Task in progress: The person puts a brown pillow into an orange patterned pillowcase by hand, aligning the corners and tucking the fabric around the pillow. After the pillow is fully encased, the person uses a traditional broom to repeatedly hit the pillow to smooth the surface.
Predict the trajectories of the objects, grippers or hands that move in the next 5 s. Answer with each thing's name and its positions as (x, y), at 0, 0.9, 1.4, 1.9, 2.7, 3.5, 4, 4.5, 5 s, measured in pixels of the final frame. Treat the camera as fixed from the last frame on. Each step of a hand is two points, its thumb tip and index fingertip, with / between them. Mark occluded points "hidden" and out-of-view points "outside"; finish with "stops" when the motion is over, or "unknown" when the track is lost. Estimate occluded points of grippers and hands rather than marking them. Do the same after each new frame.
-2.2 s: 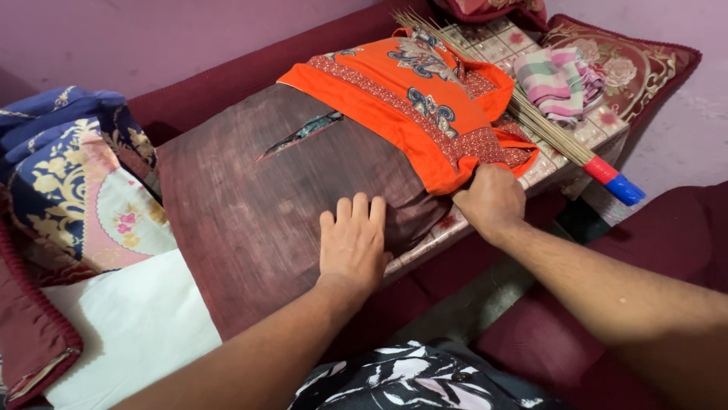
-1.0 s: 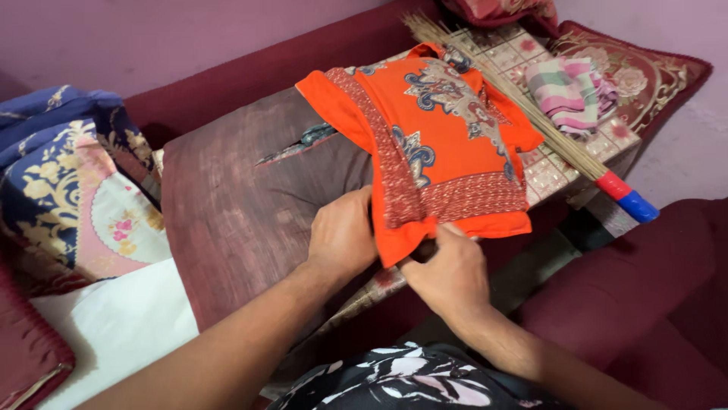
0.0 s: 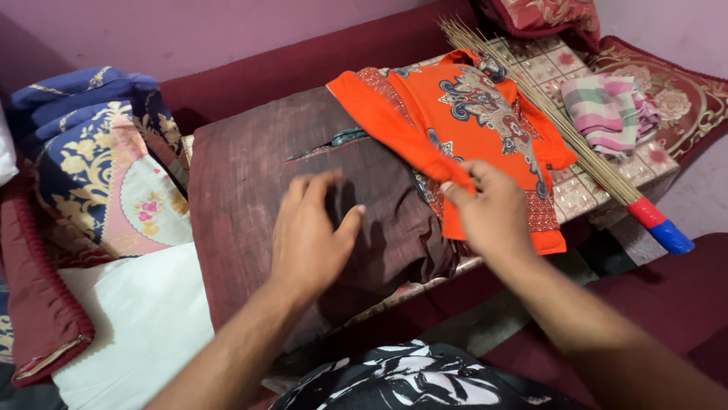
brown pillow: (267, 205) (322, 222) (267, 197) (288, 203) (280, 223) (297, 173) (312, 131) (306, 131) (304, 145)
orange patterned pillowcase: (466, 137) (463, 130) (447, 143) (444, 159) (442, 160) (571, 131) (523, 97) (518, 46) (517, 32)
left hand: (358, 212)/(334, 177) (393, 167)/(339, 143) (359, 173)/(338, 163) (383, 182)/(425, 194) (344, 325)/(338, 278) unknown
right hand: (442, 190)/(442, 176) (459, 187)/(442, 177) (407, 222)/(409, 208) (404, 226)/(400, 214) (506, 210)/(493, 219) outside outside (471, 58)/(492, 42) (443, 58)/(444, 51)

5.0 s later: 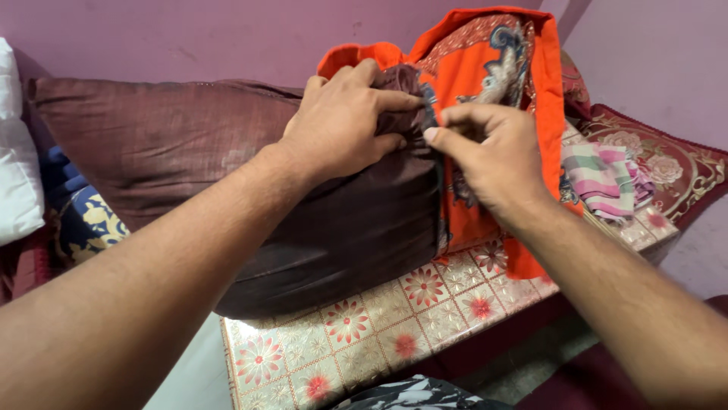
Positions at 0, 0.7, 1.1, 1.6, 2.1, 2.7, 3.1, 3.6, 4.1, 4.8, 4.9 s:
brown pillow: (307, 211) (309, 211) (242, 173) (251, 167) (316, 218) (297, 249) (302, 254) (283, 255) (266, 250) (316, 275) (312, 276)
orange patterned pillowcase: (495, 114) (493, 120) (475, 122) (460, 127) (496, 140) (462, 179) (454, 185) (451, 200) (459, 202) (471, 197) (473, 196)
left hand: (396, 146)/(418, 102) (402, 154)/(411, 112) (382, 136)/(363, 104) (365, 106)/(350, 89) (342, 41)/(321, 38) (398, 276)/(373, 241) (407, 323)/(400, 311) (398, 307)/(394, 302) (359, 226)/(339, 196) (338, 207)/(306, 173) (347, 210)/(315, 172)
right hand: (432, 134)/(433, 128) (420, 100)/(420, 98) (406, 146)/(418, 134) (429, 224)/(443, 226) (495, 191)/(483, 211) (453, 267)/(474, 266) (463, 296)/(480, 287) (408, 338)/(415, 325) (397, 268)/(423, 240) (398, 192)/(409, 157) (399, 167)/(403, 140)

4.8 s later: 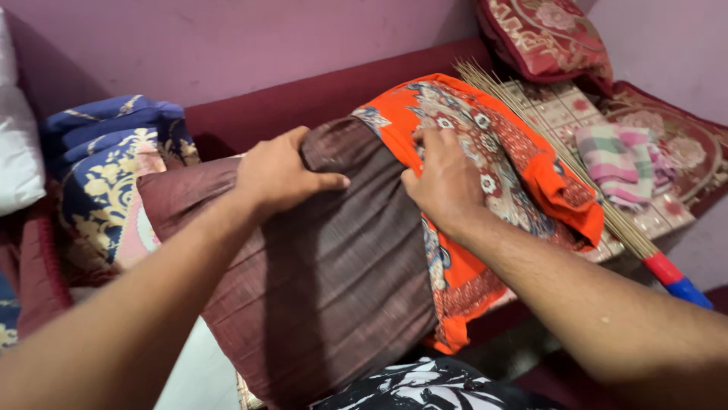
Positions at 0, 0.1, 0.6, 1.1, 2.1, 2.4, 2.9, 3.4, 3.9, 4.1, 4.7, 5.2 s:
brown pillow: (318, 251) (314, 252) (335, 258) (337, 261) (321, 254) (312, 250) (302, 262) (296, 257) (269, 253) (264, 259) (260, 246) (291, 248)
orange patterned pillowcase: (483, 182) (486, 182) (490, 177) (485, 152) (475, 173) (475, 173) (458, 173) (450, 186) (431, 217) (437, 228) (438, 221) (472, 200)
left hand: (344, 183)/(313, 145) (353, 187)/(322, 145) (383, 188)/(364, 158) (342, 166)/(329, 154) (365, 235)/(319, 202) (396, 304)/(339, 256) (369, 370)/(387, 314) (350, 351)/(388, 308) (346, 325)/(363, 269) (349, 355)/(366, 289) (327, 267)/(311, 238) (299, 125)/(274, 132)
right hand: (407, 172)/(421, 135) (410, 145)/(417, 116) (361, 106)/(363, 101) (335, 147)/(327, 136) (519, 125)/(545, 96) (475, 235)/(497, 229) (466, 334)/(477, 300) (456, 310)/(456, 295) (376, 350)/(377, 337) (372, 361)/(376, 346) (412, 330)/(418, 336) (445, 249)/(450, 243)

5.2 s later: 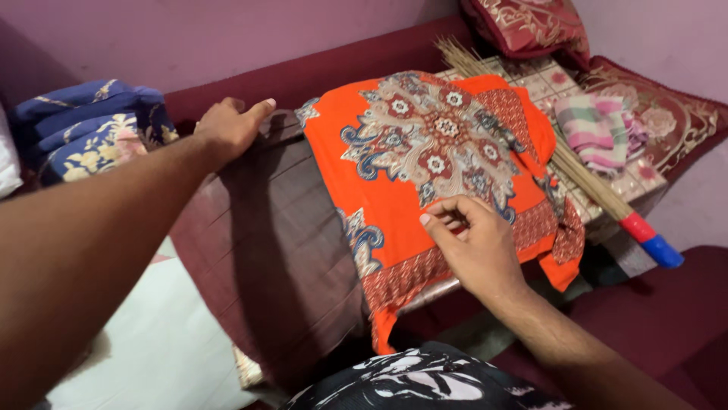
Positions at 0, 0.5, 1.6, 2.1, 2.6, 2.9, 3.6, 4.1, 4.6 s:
brown pillow: (273, 233) (272, 232) (272, 240) (273, 229) (280, 232) (285, 236) (290, 248) (287, 254) (279, 230)
orange patterned pillowcase: (438, 171) (438, 171) (465, 161) (463, 138) (459, 155) (458, 168) (458, 163) (444, 163) (439, 162)
left hand: (272, 103)/(248, 114) (345, 170)/(301, 133) (362, 160)/(292, 90) (346, 139)/(284, 125) (339, 134)/(309, 121) (336, 148)/(306, 118) (338, 128)/(320, 125) (296, 165)/(253, 135) (289, 242)/(214, 238)
right hand: (428, 221)/(433, 215) (493, 136)/(508, 93) (350, 86)/(346, 93) outside/(333, 1) (343, 54)/(366, 38) (351, 85)/(366, 84) (318, 91)/(321, 91) (404, 218)/(420, 230) (406, 306)/(422, 302)

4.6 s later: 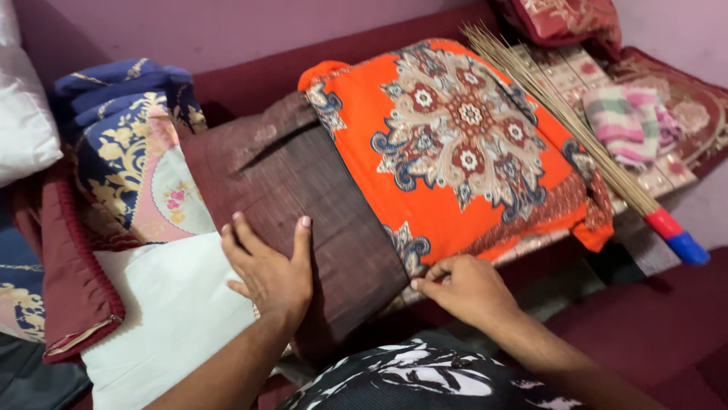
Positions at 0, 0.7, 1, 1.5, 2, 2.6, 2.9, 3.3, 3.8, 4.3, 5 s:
brown pillow: (296, 211) (321, 236) (322, 242) (321, 258) (326, 240) (317, 225) (310, 218) (321, 232) (318, 244) (322, 238) (333, 231)
orange patterned pillowcase: (455, 148) (451, 131) (432, 123) (433, 130) (436, 125) (433, 142) (430, 154) (435, 156) (427, 162) (430, 145) (431, 123)
left hand: (305, 222)/(233, 216) (315, 253)/(365, 272) (378, 281)/(375, 303) (437, 383)/(453, 339) (410, 346)/(429, 318) (403, 270)/(429, 239) (404, 241)/(427, 206) (401, 305)/(438, 254) (374, 305)/(367, 256) (273, 166)/(234, 144) (314, 88)/(329, 128)
right hand: (417, 288)/(432, 285) (450, 258)/(469, 242) (464, 244)/(491, 228) (456, 251)/(485, 231) (460, 235)/(466, 231) (448, 266)/(450, 256) (436, 280)/(439, 271) (445, 305)/(448, 287) (426, 326)/(457, 285) (449, 255)/(461, 266) (479, 200)/(454, 207)

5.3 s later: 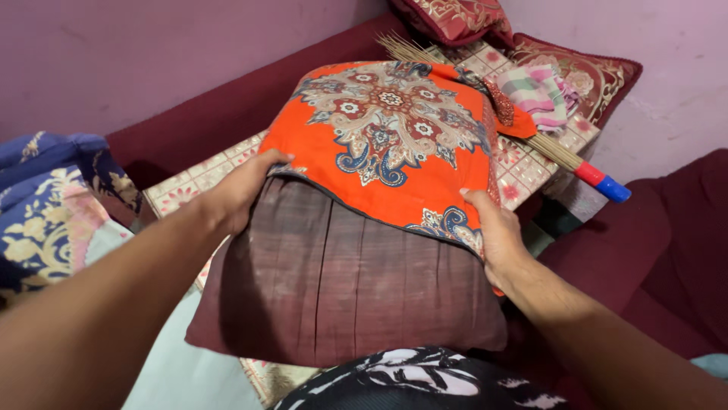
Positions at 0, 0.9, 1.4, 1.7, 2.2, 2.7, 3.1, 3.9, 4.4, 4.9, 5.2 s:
brown pillow: (347, 268) (447, 244) (479, 239) (466, 247) (448, 250) (444, 248) (434, 231) (447, 261) (435, 250) (429, 235) (419, 226)
orange patterned pillowcase: (387, 142) (342, 136) (336, 140) (338, 143) (325, 149) (324, 156) (311, 166) (321, 176) (321, 176) (307, 171) (293, 182)
left hand: (293, 155)/(310, 175) (326, 211)/(339, 207) (312, 257)/(318, 245) (326, 266)/(315, 252) (318, 245)/(316, 236) (322, 268)/(312, 269) (340, 270)/(328, 279) (342, 307)/(322, 304) (340, 307)/(304, 302) (344, 288)/(332, 297) (347, 289)/(330, 309)
right hand: (468, 193)/(457, 193) (436, 122)/(440, 138) (439, 104)/(444, 98) (430, 273)/(420, 245) (395, 358)/(373, 258) (360, 292)/(354, 234) (353, 254)/(346, 221) (368, 315)/(391, 251) (422, 296)/(441, 293) (448, 260)/(422, 259) (427, 242)/(404, 238)

